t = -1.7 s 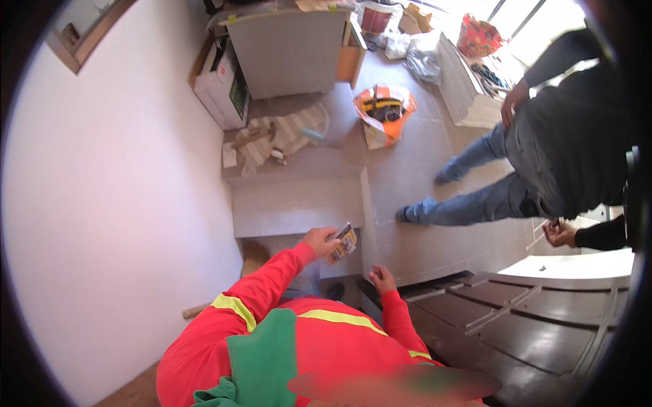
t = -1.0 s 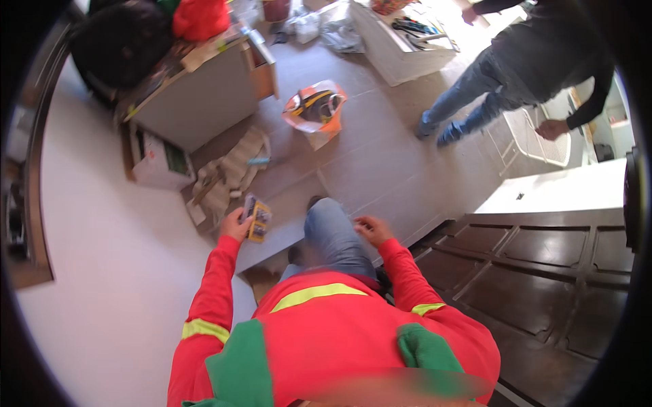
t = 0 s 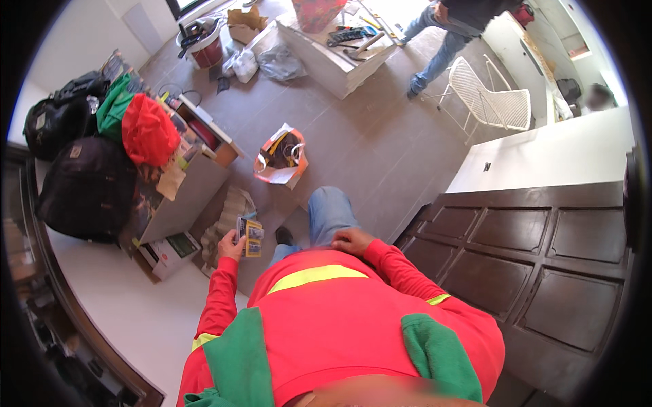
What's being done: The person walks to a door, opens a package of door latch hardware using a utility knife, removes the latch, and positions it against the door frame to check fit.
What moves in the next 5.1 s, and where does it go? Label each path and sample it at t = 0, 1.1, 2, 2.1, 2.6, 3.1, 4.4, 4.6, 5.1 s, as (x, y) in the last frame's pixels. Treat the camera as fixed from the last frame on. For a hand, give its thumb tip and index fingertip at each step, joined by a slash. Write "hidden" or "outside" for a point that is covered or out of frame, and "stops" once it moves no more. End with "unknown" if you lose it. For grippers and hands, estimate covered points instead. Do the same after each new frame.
yellow and black hardware blister pack: (250, 237) (340, 121) (395, 117) (404, 127) (449, 242) (458, 222) (401, 305) (397, 301) (399, 316)
yellow utility knife: (384, 27) (374, 6) (396, 21) (399, 25) (456, 110) (441, 198) (352, 342) (367, 341) (407, 350)
left hand: (244, 237)/(239, 236) (335, 119)/(330, 121) (397, 120)/(395, 127) (407, 132)/(406, 140) (453, 246)/(455, 250) (461, 227)/(464, 230) (407, 305)/(412, 302) (400, 302)/(403, 300) (403, 320)/(401, 316)
right hand: (335, 245)/(335, 243) (377, 18)/(378, 15) (395, 32)/(392, 33) (394, 42)/(390, 44) (434, 102)/(426, 113) (400, 186)/(402, 186) (332, 319)/(330, 315) (345, 320)/(342, 318) (387, 330)/(384, 330)

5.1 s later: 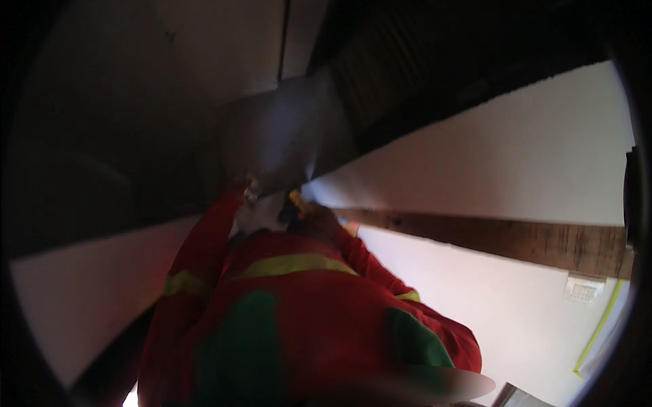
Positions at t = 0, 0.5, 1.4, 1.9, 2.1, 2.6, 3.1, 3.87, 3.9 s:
yellow and black hardware blister pack: (251, 187) (242, 54) (255, 25) (242, 12) (246, 3) outside (267, 14) (265, 29) (265, 29)
yellow utility knife: (298, 202) (278, 108) (265, 31) (240, 16) (242, 4) outside (247, 28) (246, 39) (246, 39)
left hand: (248, 178)/(246, 179) (243, 47)/(240, 52) (255, 19)/(259, 21) (243, 7)/(247, 9) outside/(251, 1) outside (271, 12)/(272, 14) (269, 24)/(270, 26) (269, 24)/(271, 26)
right hand: (299, 221)/(300, 212) (272, 63)/(275, 69) (260, 28)/(264, 32) (241, 15)/(242, 17) (244, 4)/(245, 5) outside (249, 26)/(253, 29) (248, 36)/(251, 38) (249, 36)/(252, 38)

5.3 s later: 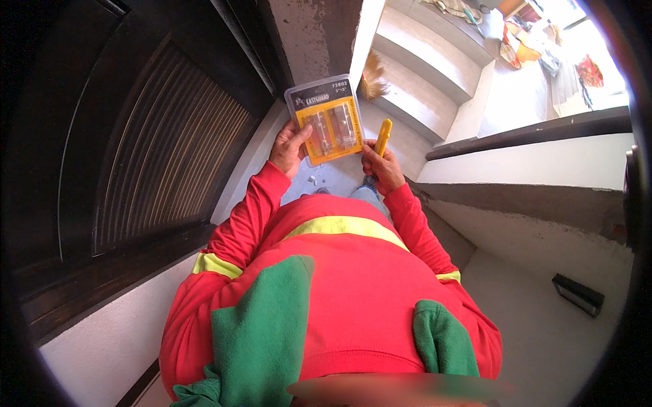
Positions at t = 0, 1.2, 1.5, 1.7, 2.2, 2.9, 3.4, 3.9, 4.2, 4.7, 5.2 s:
yellow and black hardware blister pack: (326, 121) (273, 218) (308, 173) (333, 158) (340, 140) (315, 139) (327, 146) (336, 142) (342, 141) (348, 145) (354, 131)
yellow utility knife: (382, 140) (385, 228) (547, 384) (503, 406) (513, 333) (368, 144) (378, 148) (384, 169) (377, 183) (382, 195) (403, 164)
left hand: (308, 128)/(311, 116) (230, 220)/(248, 207) (261, 178)/(283, 162) (304, 163)/(317, 152) (314, 144)/(323, 136) (292, 138)/(303, 134) (297, 128)/(309, 130) (325, 128)/(331, 125) (329, 124)/(336, 123) (331, 126)/(338, 127) (350, 119)/(351, 119)
right hand: (365, 147)/(362, 145) (352, 231)/(346, 223) (500, 389)/(469, 393) outside (493, 355)/(457, 372) (352, 148)/(350, 143) (362, 152)/(360, 151) (379, 166)/(378, 164) (377, 190)/(375, 182) (387, 199)/(382, 193) (410, 161)/(404, 161)

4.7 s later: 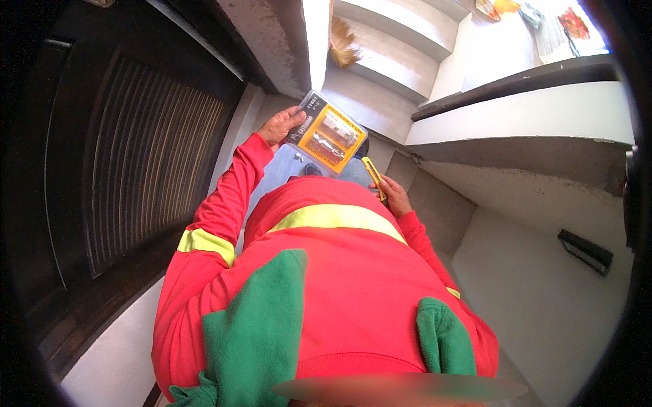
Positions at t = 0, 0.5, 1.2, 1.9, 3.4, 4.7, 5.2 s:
yellow and black hardware blister pack: (327, 132) (331, 115) (361, 58) (512, 27) outside (525, 15) (523, 11)
yellow utility knife: (375, 178) (393, 142) (409, 79) (535, 57) (529, 5) (527, 21) (523, 17)
left hand: (303, 115)/(312, 113) (324, 102)/(326, 101) (341, 39)/(346, 42) (507, 15)/(503, 16) outside (526, 13)/(521, 14) (524, 9)/(518, 8)
right hand: (381, 182)/(374, 175) (401, 138)/(394, 138) (410, 74)/(403, 72) (534, 51)/(528, 51) (529, 5)/(531, 8) (528, 21)/(528, 23) (525, 18)/(525, 20)

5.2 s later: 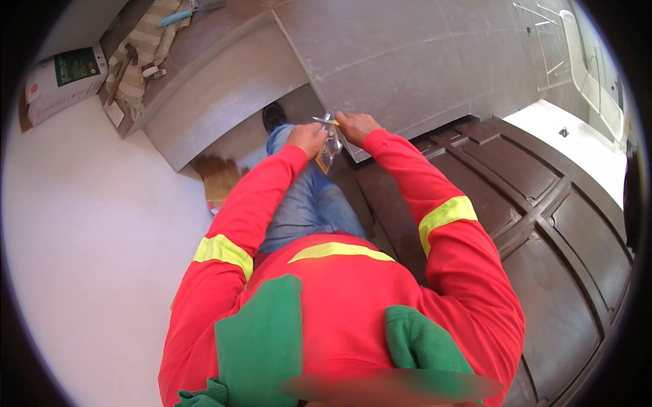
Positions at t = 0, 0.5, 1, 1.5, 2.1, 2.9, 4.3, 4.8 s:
yellow and black hardware blister pack: (327, 146) (318, 131) (322, 137) (319, 137) (322, 138) (317, 138) (330, 130) (311, 119)
yellow utility knife: (338, 123) (343, 107) (334, 123) (332, 128) (333, 122) (367, 126) (350, 121) (337, 123)
left hand: (326, 131)/(317, 133) (317, 131)/(310, 133) (320, 133)/(312, 138) (318, 135)/(312, 138) (321, 132)/(315, 133) (311, 135)/(308, 138) (322, 134)/(320, 133) (319, 128)/(314, 125)
right hand: (342, 124)/(344, 121) (344, 110)/(348, 107) (338, 125)/(342, 122) (330, 130)/(336, 127) (333, 124)/(340, 121) (365, 127)/(369, 125) (337, 116)/(334, 109) (321, 126)/(324, 117)

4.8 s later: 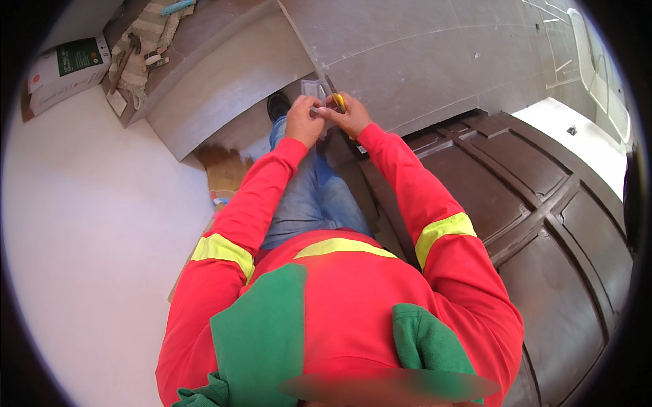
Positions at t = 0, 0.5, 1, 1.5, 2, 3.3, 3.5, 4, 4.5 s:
yellow and black hardware blister pack: (314, 102) (324, 81) (304, 84) (301, 79) (296, 96) (319, 91) (313, 91) (311, 102) (302, 111)
yellow utility knife: (341, 106) (355, 79) (314, 111) (310, 88) (332, 89) (332, 91) (343, 92) (322, 93) (361, 110)
left hand: (323, 111)/(317, 107) (323, 103)/(325, 89) (296, 110)/(295, 102) (291, 115)/(288, 109) (291, 90)/(290, 92) (322, 88)/(316, 93) (309, 86)/(302, 92) (311, 89)/(302, 95) (301, 96)/(294, 101)
right hand: (325, 109)/(328, 100) (348, 84)/(347, 83) (311, 111)/(311, 108) (305, 90)/(310, 83) (322, 90)/(318, 87) (331, 95)/(338, 93) (354, 99)/(359, 100) (321, 97)/(329, 93) (353, 108)/(359, 108)

